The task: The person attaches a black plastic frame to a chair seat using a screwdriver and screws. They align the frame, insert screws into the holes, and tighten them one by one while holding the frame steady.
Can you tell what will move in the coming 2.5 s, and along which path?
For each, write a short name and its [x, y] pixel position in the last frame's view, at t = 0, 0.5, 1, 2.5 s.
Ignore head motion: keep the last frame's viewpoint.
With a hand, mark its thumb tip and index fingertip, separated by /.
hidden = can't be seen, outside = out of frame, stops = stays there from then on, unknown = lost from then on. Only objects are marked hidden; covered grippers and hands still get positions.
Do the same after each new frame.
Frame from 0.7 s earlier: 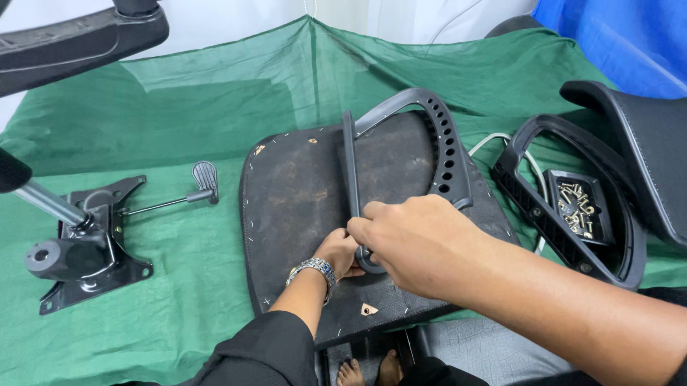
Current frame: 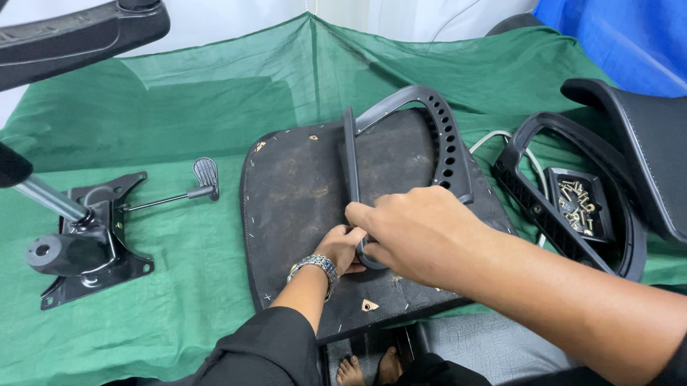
black plastic armrest frame with holes: [448, 178] [442, 192] [447, 165] [475, 144]
black-handled screwdriver: hidden [435, 172] [391, 157] [405, 171]
left hand: [366, 224]/[365, 234] [370, 251]/[354, 238] [363, 253]/[346, 238] [394, 189]/[383, 213]
right hand: [368, 253]/[365, 223] [441, 166]/[446, 161] [386, 189]/[385, 173] [485, 144]/[463, 154]

